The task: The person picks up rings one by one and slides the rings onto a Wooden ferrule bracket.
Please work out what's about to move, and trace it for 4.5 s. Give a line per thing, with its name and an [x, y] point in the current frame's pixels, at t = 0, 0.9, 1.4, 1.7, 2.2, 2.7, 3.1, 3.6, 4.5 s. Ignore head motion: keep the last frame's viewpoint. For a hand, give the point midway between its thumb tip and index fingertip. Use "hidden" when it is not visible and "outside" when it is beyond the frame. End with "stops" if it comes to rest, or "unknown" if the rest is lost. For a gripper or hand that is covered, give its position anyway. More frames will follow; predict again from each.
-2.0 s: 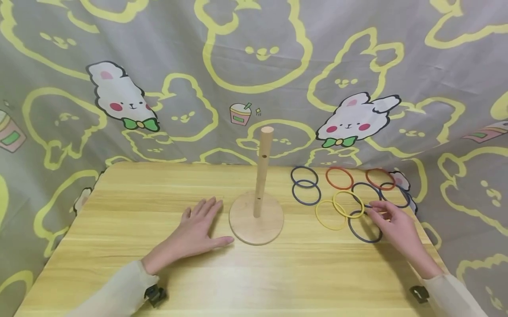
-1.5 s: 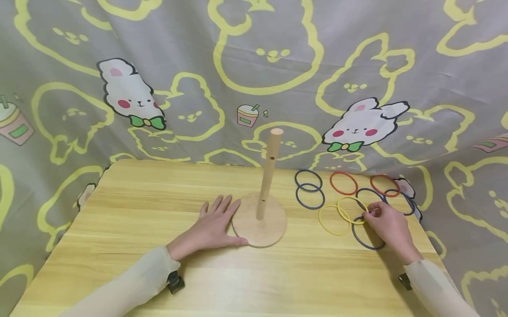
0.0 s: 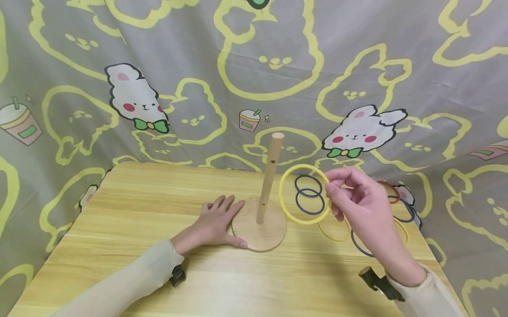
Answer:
yellow plastic ring: [305, 194] [272, 160] [266, 188] [260, 203] [260, 220] stops
yellow plastic ring: [334, 225] [334, 225] [334, 225] [334, 225] [334, 225] [334, 225] [334, 225] [335, 225] [314, 246]
right hand: [327, 184] [292, 156] [282, 185] [276, 199] [273, 214] [278, 215] [310, 215] [340, 215] [323, 233]

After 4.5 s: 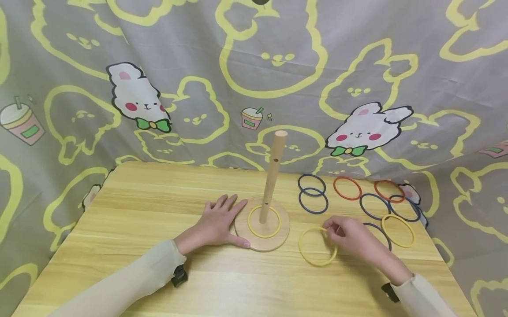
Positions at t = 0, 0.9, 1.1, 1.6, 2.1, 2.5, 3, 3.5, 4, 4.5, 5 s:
yellow plastic ring: [317, 247] [277, 211] [277, 182] [275, 151] [269, 177] [264, 203] [264, 218] stops
right hand: [327, 233] [299, 196] [303, 173] [302, 147] [289, 174] [282, 200] [279, 214] [283, 216] [309, 195] stops

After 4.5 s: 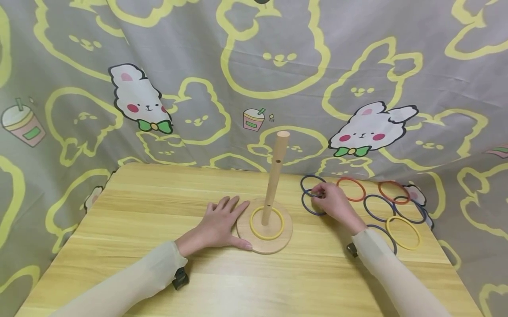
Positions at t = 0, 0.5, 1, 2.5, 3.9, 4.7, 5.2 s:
blue plastic ring: [314, 186] [315, 185] [311, 185] [285, 153] [268, 219] stops
right hand: [314, 197] [314, 195] [314, 193] [308, 143] [282, 212] [301, 208] [311, 217]

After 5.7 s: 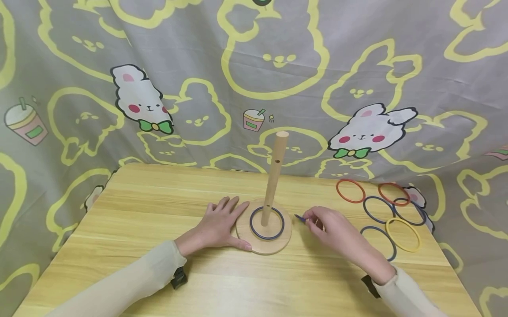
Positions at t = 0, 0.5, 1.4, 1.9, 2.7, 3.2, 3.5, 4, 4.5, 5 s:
blue plastic ring: [308, 221] [287, 233] [279, 155] [264, 191] [267, 217] [267, 222] stops
blue plastic ring: [378, 243] [378, 243] [378, 243] [378, 243] [378, 243] [378, 243] [378, 243] [378, 243] [376, 243] [352, 252]
right hand: [307, 223] [303, 218] [304, 151] [281, 184] [280, 210] [282, 216] [293, 218] [340, 229] [368, 251] [351, 263]

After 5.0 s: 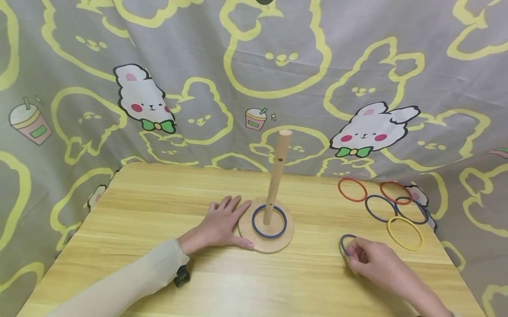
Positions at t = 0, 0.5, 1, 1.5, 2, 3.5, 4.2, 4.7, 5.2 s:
blue plastic ring: [354, 251] [313, 268] [289, 220] [288, 159] [278, 166] [269, 220] stops
right hand: [353, 261] [323, 251] [307, 205] [313, 152] [299, 160] [283, 214] [327, 203] [379, 217] [392, 241]

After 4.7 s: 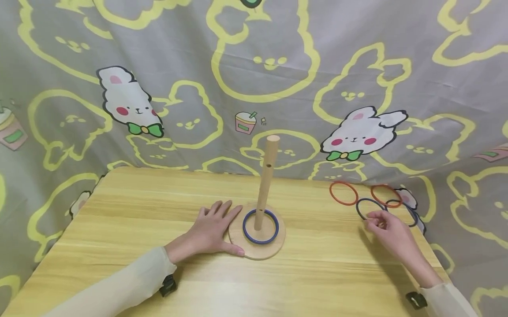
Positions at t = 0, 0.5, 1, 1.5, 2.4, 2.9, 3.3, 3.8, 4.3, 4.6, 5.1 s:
yellow plastic ring: [393, 237] [391, 236] [356, 246] [317, 250] [269, 208] [272, 157] [271, 171] [261, 200] [261, 220] [260, 224] [261, 225]
right hand: [369, 221] [383, 244] [352, 256] [326, 258] [295, 195] [299, 153] [293, 167] [280, 196] [276, 213] [275, 217] [280, 217]

